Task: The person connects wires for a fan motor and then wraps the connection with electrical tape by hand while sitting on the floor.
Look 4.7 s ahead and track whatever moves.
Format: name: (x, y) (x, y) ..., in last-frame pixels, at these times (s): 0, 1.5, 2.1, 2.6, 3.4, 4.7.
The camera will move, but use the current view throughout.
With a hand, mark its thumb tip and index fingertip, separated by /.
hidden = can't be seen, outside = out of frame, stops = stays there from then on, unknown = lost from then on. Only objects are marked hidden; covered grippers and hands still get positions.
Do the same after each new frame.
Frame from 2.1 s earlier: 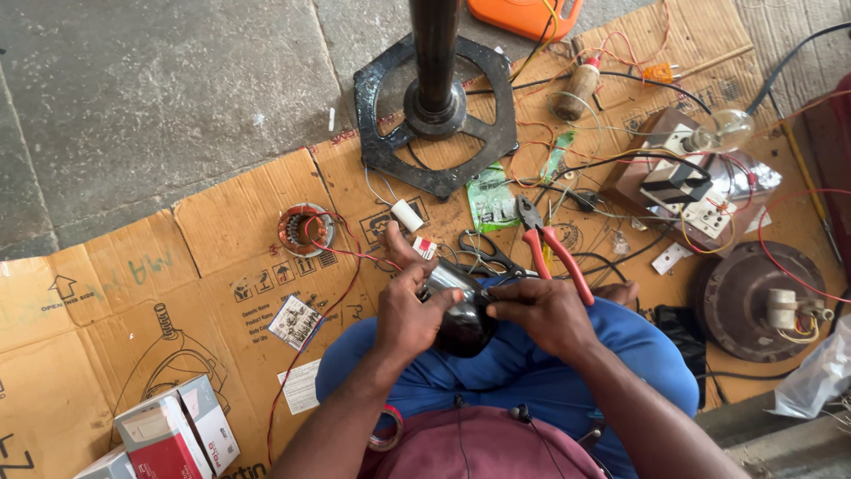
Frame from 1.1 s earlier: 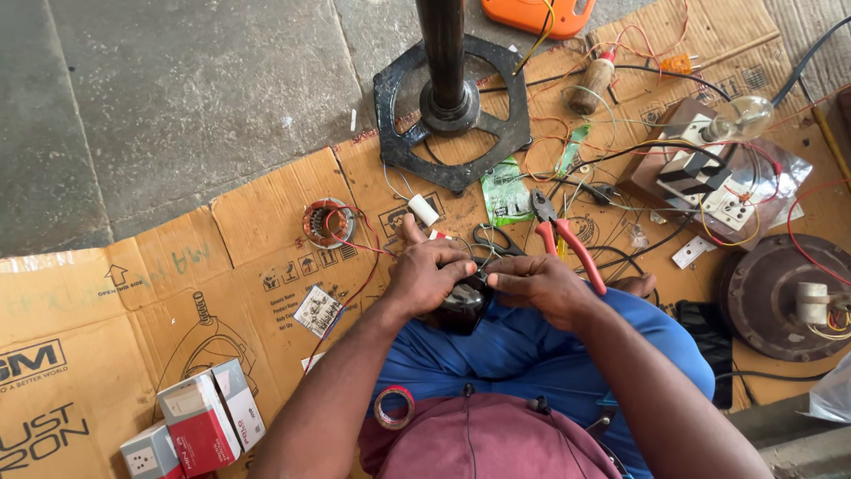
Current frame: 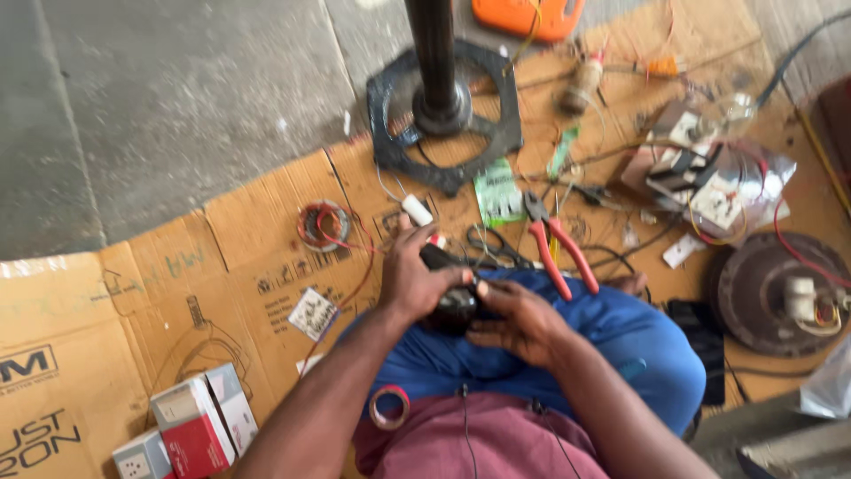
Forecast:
black fan motor cover: (451, 295) (450, 316) (454, 316) (452, 315) (448, 319) (445, 288)
left hand: (468, 270)/(431, 225) (460, 354)/(413, 299) (469, 362)/(414, 293) (460, 354)/(416, 291) (452, 340)/(432, 303) (450, 292)/(426, 267)
right hand: (482, 281)/(472, 279) (483, 352)/(495, 296) (489, 363)/(500, 297) (484, 349)/(491, 293) (470, 339)/(489, 276) (477, 301)/(480, 276)

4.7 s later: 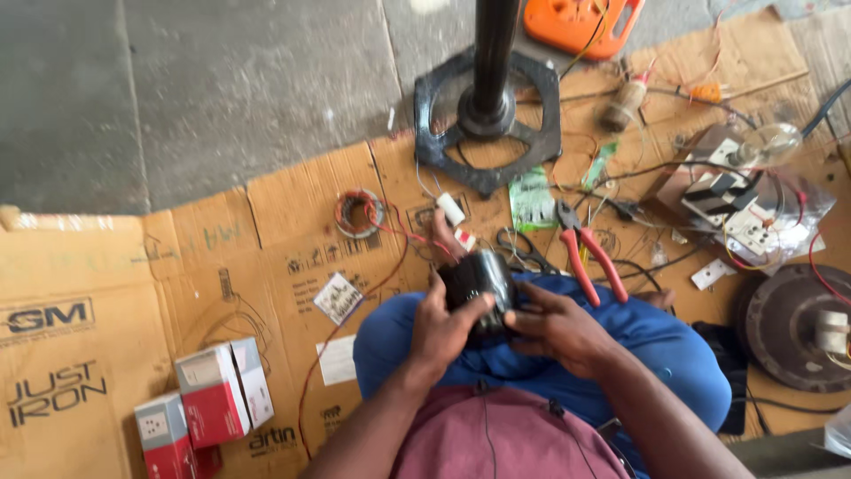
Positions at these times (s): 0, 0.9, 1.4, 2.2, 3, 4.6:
black fan motor cover: (479, 291) (479, 304) (482, 311) (486, 319) (487, 320) (561, 299)
long red wire: (368, 293) (368, 293) (368, 293) (368, 293) (368, 293) (353, 278)
left hand: (487, 296)/(461, 268) (490, 329)/(453, 279) (493, 342)/(453, 280) (500, 353)/(454, 287) (498, 352)/(457, 284) (421, 225)/(445, 227)
right hand: (510, 308)/(511, 284) (510, 332)/(510, 298) (512, 333)/(516, 306) (518, 363)/(523, 313) (518, 358)/(521, 315) (632, 351)/(582, 281)

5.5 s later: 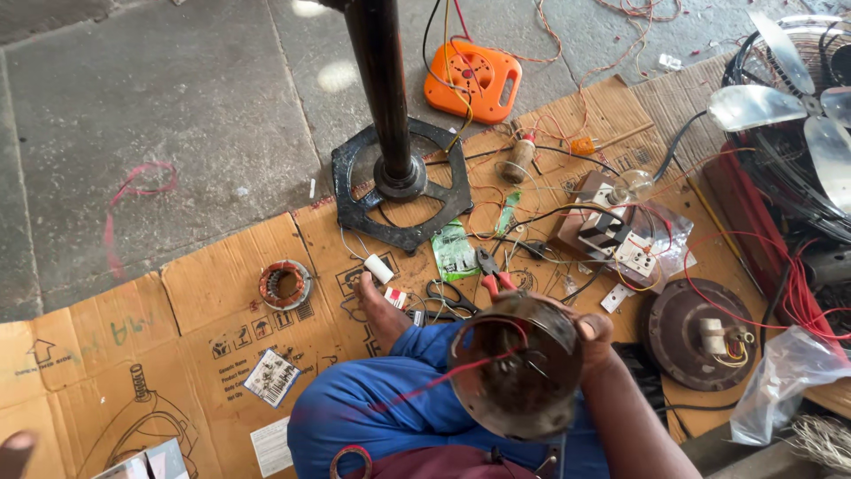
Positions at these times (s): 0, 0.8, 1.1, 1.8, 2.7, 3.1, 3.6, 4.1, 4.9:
black fan motor cover: (516, 369) (534, 253) (557, 241) (488, 281) (400, 312) (396, 331) (386, 322) (389, 320) (412, 312)
red electrical tape roll: (351, 464) (351, 464) (356, 467) hidden (465, 267) stops
small switch with wire leads: hidden hidden hidden hidden (373, 310) (377, 337) (375, 328) (369, 328) (325, 314)
right hand: (588, 323)/(510, 300) (594, 250)/(533, 235) (606, 256)/(551, 230) (544, 282)/(506, 267) (454, 329)/(446, 306) (445, 334)/(442, 322) (394, 356)/(394, 324) (380, 341)/(393, 333) (429, 338)/(417, 329)

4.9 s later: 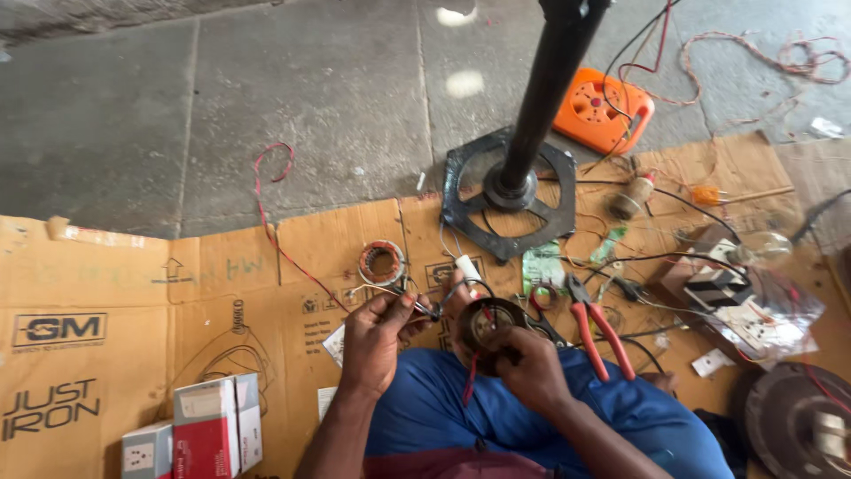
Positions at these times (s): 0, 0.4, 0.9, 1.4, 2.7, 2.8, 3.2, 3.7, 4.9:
black fan motor cover: (491, 333) (529, 304) stops
small switch with wire leads: (423, 309) (460, 348) (487, 337) (504, 340) (504, 330) (500, 329) (452, 287) (483, 296) (562, 314)
left hand: (407, 297)/(417, 301) (450, 327)/(465, 330) (491, 353)/(492, 339) (493, 352)/(505, 354) (492, 314)/(493, 308) (488, 315)/(489, 310) (433, 287)/(431, 278) (467, 292)/(463, 278) (551, 313)/(551, 300)
right hand: (505, 362)/(496, 350) (486, 367)/(489, 363) (505, 339)/(496, 325) (520, 330)/(512, 317) (542, 365)/(534, 352) (552, 379)/(546, 363) (642, 337)/(642, 335) (672, 392)/(665, 384) outside

